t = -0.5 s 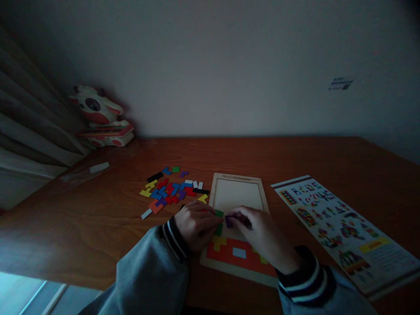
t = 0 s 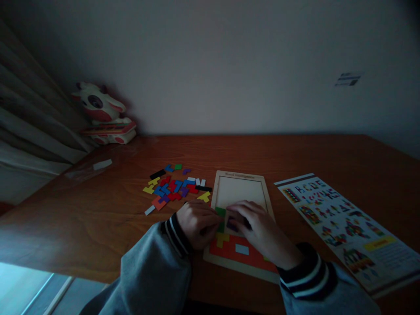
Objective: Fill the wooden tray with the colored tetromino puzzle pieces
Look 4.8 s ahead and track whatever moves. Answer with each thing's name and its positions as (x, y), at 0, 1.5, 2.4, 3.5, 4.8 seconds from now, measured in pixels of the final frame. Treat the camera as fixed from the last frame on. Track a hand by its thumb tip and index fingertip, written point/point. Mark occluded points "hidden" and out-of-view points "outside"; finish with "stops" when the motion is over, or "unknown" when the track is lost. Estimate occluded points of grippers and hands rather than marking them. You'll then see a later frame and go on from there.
purple L-shaped piece: (230, 225) (230, 232) stops
purple L-shaped piece: hidden (246, 211) (252, 208) (255, 240) (255, 240)
green square piece: hidden hidden hidden (261, 215) (263, 226)
left hand: (217, 225)/(227, 223) (236, 266)/(236, 230) (228, 223)/(231, 218) (229, 226)/(230, 212) (229, 228)/(231, 217)
right hand: (233, 220)/(226, 212) (249, 217)/(242, 208) (256, 208)/(248, 198) (256, 222)/(256, 197) (264, 214)/(262, 198)

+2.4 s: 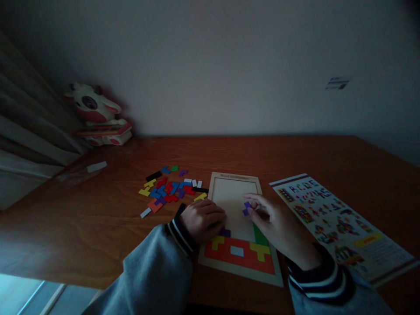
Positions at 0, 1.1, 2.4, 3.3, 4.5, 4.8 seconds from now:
purple L-shaped piece: (247, 208) (251, 240) stops
green square piece: hidden (256, 215) (258, 226) stops
yellow T-shaped piece: (201, 197) (201, 197) (201, 197) (201, 197) (202, 197) (212, 202)
left hand: (224, 223)/(227, 218) (225, 227)/(226, 213) (225, 229)/(227, 218) (186, 185)/(188, 177) (202, 201)/(206, 194) (199, 197)/(206, 194)
right hand: (251, 209)/(243, 198) (251, 222)/(252, 197) (260, 214)/(257, 198) (252, 228)/(257, 199) (249, 218)/(254, 195) (249, 216)/(254, 193)

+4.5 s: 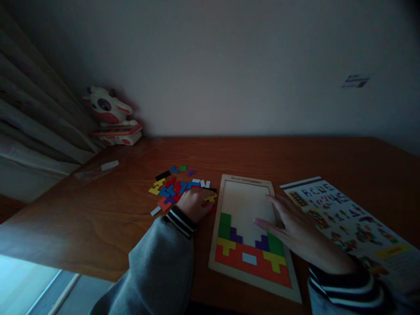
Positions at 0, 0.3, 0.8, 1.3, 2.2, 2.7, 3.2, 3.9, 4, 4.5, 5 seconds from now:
yellow T-shaped piece: (211, 198) (222, 203) (246, 217) (254, 216) (245, 233) stops
yellow T-shaped piece: (154, 190) (154, 190) (154, 190) (154, 190) (151, 190) (150, 187) (200, 183) (250, 214) (255, 220) (251, 232) (252, 234)
left hand: (211, 201)/(215, 195) (208, 197)/(215, 195) (242, 227)/(248, 230) (161, 184)/(158, 180) (158, 190)/(154, 187) (148, 184)/(148, 185) (193, 189)/(197, 186) (241, 229)/(247, 223) (242, 232)/(247, 227) (244, 248)/(243, 246) (243, 247)/(243, 245)
right hand: (259, 221)/(265, 197) (260, 218)/(265, 196) (250, 216)/(242, 210) (254, 213)/(251, 209) (245, 231)/(240, 222) (241, 231)/(242, 221) (248, 209)/(244, 209) (254, 213)/(247, 205) (256, 215)/(248, 210) (252, 230)/(245, 221) (251, 221)/(251, 223)

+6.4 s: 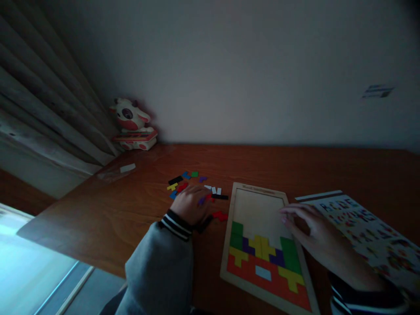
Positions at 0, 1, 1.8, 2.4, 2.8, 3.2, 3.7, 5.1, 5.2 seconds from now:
red Z-shaped piece: (220, 216) (220, 216) (220, 216) (220, 216) (220, 216) (218, 212) (217, 211) (236, 207) (255, 211)
red Z-shaped piece: (193, 203) (193, 203) (194, 206) (196, 205) (198, 203) hidden hidden (207, 197) hidden
left hand: (209, 200)/(212, 196) (191, 207)/(197, 203) (196, 208)/(198, 203) (198, 208)/(203, 204) (198, 205)/(203, 202) (197, 200)/(203, 199) (198, 193)/(205, 191) (208, 200)/(214, 196) (215, 204)/(223, 200)
right hand: (284, 217)/(280, 215) (285, 212)/(281, 210) (284, 213)/(281, 210) (280, 216)/(276, 214) (248, 222)/(243, 220) (217, 217)/(216, 212) (212, 210)/(211, 205) (237, 208)/(234, 204) (255, 212)/(253, 210)

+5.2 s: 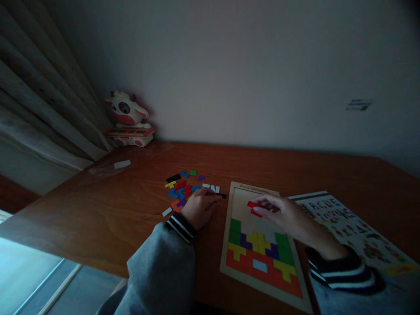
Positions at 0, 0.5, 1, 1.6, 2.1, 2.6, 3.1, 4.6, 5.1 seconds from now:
red Z-shaped piece: (255, 208) (268, 229) (264, 233) (267, 236) stops
red Z-shaped piece: hidden hidden hidden (235, 214) (240, 208) (251, 225) (251, 226) (248, 231) (248, 231)
left hand: (215, 202)/(222, 198) (241, 216)/(246, 216) (239, 219)/(242, 216) (238, 225)/(244, 218) (238, 216)/(246, 216) (252, 229)/(257, 229) (245, 233)/(259, 228) (236, 224)/(249, 217) (229, 206)/(231, 192)
right hand: (254, 209)/(251, 207) (271, 228)/(266, 227) (268, 232)/(268, 226) (277, 219)/(273, 217) (276, 219)/(272, 217) (275, 220)/(271, 219) (275, 221)/(271, 220) (277, 221)/(267, 211) (283, 224)/(267, 212)

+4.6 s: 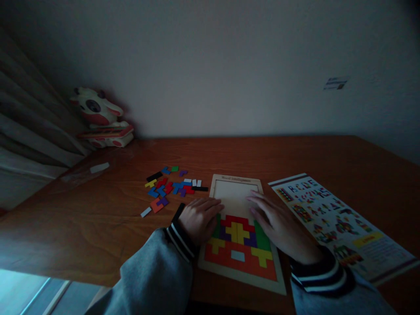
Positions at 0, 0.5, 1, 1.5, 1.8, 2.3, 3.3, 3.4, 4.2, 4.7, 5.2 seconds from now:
left hand: (214, 217)/(226, 208) (208, 200)/(210, 185) (201, 204)/(200, 191) (168, 194)/(172, 184) (175, 197)/(180, 189) (189, 219)/(190, 209) (191, 209)/(195, 206) (189, 209)/(192, 203) (168, 195)/(175, 187) (177, 188)/(182, 185) (176, 192)/(182, 187)

